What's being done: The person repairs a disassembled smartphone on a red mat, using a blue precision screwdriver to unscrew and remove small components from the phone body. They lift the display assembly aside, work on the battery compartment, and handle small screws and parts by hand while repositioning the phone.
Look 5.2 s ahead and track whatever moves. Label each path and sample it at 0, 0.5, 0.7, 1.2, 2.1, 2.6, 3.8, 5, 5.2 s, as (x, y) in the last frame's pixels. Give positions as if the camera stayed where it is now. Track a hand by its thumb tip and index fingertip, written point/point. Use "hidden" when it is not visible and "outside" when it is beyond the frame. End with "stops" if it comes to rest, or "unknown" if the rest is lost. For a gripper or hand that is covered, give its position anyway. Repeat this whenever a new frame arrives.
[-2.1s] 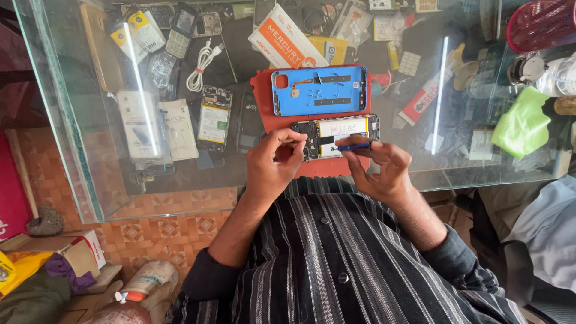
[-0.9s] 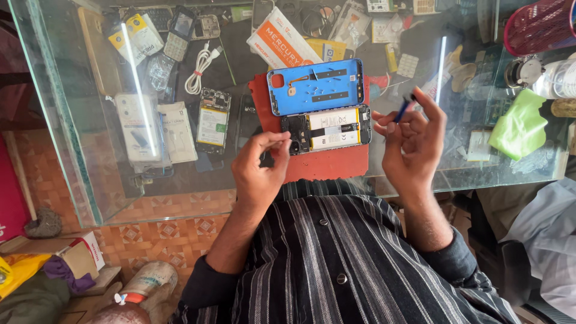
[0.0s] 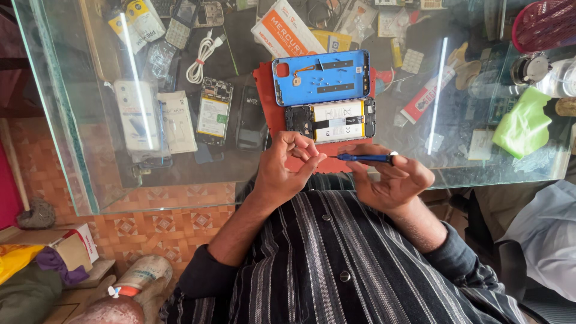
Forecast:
blue precision screwdriver: (362, 157) (348, 161) (340, 166) (333, 147) (324, 142) (322, 140) (319, 145) (349, 144) (348, 143)
left hand: (321, 157)/(303, 142) (321, 158)/(305, 142) (319, 158)/(304, 143) (319, 151)/(304, 133) (302, 148)/(302, 133) (306, 148)/(295, 124) (307, 88)/(303, 92) (313, 144)/(291, 136) (314, 145)/(289, 137)
right hand: (356, 161)/(396, 160) (338, 165)/(374, 163) (331, 165)/(352, 163) (332, 151)/(345, 149) (319, 145)/(338, 136) (317, 144)/(335, 136) (320, 150)/(323, 142) (341, 149)/(379, 142) (339, 149)/(373, 144)

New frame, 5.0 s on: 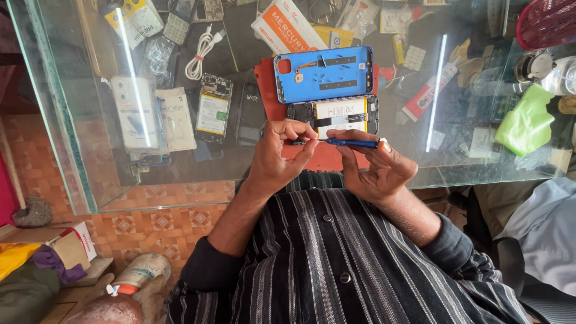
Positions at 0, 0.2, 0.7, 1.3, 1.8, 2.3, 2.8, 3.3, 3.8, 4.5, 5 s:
blue precision screwdriver: (352, 142) (350, 141) (338, 147) (328, 128) (322, 129) (321, 128) (316, 129) (412, 118) (408, 121) (378, 120) (374, 130)
left hand: (314, 142)/(293, 133) (315, 143)/(290, 135) (314, 141)/(291, 135) (301, 129)/(298, 123) (302, 131)/(300, 123) (303, 148)/(282, 108) (306, 148)/(285, 106) (308, 95)/(305, 87) (311, 73)/(310, 73) (300, 88)/(295, 82) (322, 130)/(299, 109)
right hand: (343, 146)/(383, 140) (341, 147)/(377, 142) (329, 147)/(352, 150) (329, 130)/(339, 128) (321, 131)/(338, 122) (317, 132)/(331, 119) (318, 131)/(323, 120) (390, 124)/(442, 117) (385, 127)/(437, 116) (359, 129)/(403, 111) (357, 133)/(410, 125)

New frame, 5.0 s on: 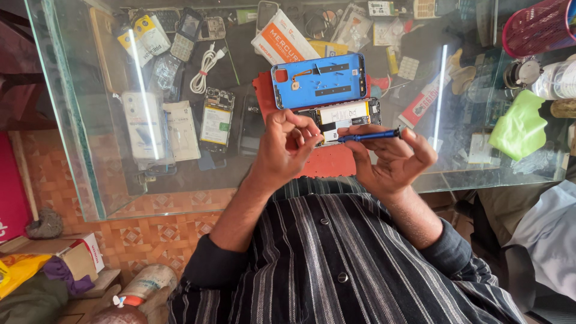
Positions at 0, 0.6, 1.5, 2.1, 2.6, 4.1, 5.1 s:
blue precision screwdriver: (367, 136) (357, 145) (332, 120) (325, 122) stops
left hand: (320, 137)/(297, 118) (325, 146)/(304, 127) (306, 136)/(302, 115) (298, 89)/(297, 84) (305, 85)/(299, 85) (305, 122)/(289, 119) (304, 122)/(289, 120)
right hand: (352, 139)/(400, 130) (344, 149)/(385, 147) (333, 124)/(343, 118) (318, 129)/(337, 113) (325, 124)/(328, 109) (318, 126)/(339, 112) (323, 128)/(339, 113)

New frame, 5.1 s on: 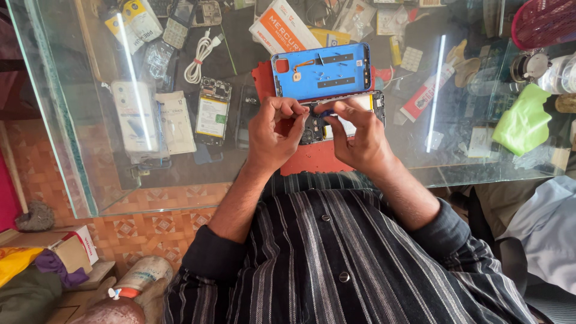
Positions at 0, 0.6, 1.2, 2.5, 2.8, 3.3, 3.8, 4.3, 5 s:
blue precision screwdriver: (327, 112) (344, 113) (328, 121) (329, 93) (320, 101) (386, 84) (399, 99) (386, 105) (345, 139)
left hand: (304, 115)/(288, 112) (309, 120)/(294, 115) (311, 119)/(295, 115) (305, 129)/(314, 113) (306, 128)/(314, 113) (307, 91)/(310, 79) (309, 72)/(307, 71) (292, 90)/(284, 90) (310, 140)/(295, 130)
right hand: (324, 122)/(342, 106) (335, 121)/(371, 111) (324, 125)/(343, 120) (324, 101)/(345, 83) (321, 105)/(336, 91) (367, 93)/(412, 80) (382, 107)/(428, 93) (371, 112)/(419, 96) (331, 144)/(373, 142)

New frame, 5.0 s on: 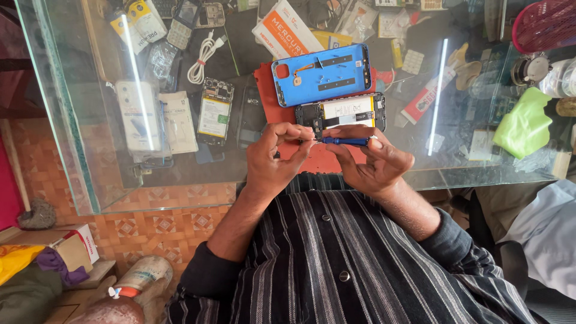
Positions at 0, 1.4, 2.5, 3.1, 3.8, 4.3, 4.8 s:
blue precision screwdriver: (346, 140) (324, 126) (313, 128) (318, 123) (323, 125) (322, 132) (315, 136)
left hand: (311, 141)/(296, 130) (300, 133)/(297, 118) (287, 135)/(286, 122) (293, 136)/(293, 118) (305, 136)/(300, 133) (305, 138)/(297, 137) (304, 137)/(297, 136)
right hand: (331, 145)/(374, 143) (324, 130)/(337, 122) (312, 132)/(321, 118) (315, 129)/(331, 117) (319, 134)/(342, 120) (314, 138)/(341, 124) (312, 142)/(329, 131)

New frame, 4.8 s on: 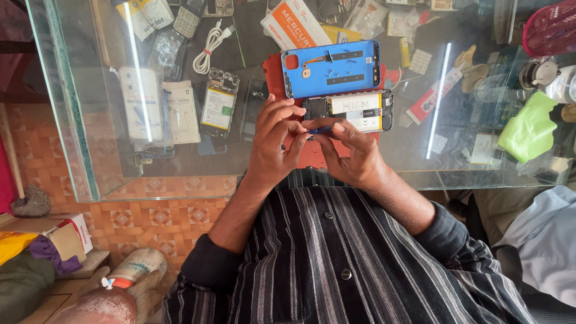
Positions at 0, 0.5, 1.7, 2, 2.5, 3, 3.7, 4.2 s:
blue precision screwdriver: (320, 131) (318, 122) (311, 124) (308, 128) (331, 115) (327, 123) (321, 122) (350, 110)
left hand: (309, 133)/(301, 131) (314, 134)/(304, 116) (307, 137)/(302, 116) (305, 138)/(299, 118) (315, 138)/(299, 112) stops
right hand: (317, 137)/(336, 126) (321, 126)/(332, 118) (306, 130)/(318, 118) (311, 130)/(310, 120) (325, 121)/(346, 109) (326, 126)/(344, 117) (321, 128)/(332, 114) (347, 117)/(369, 106)

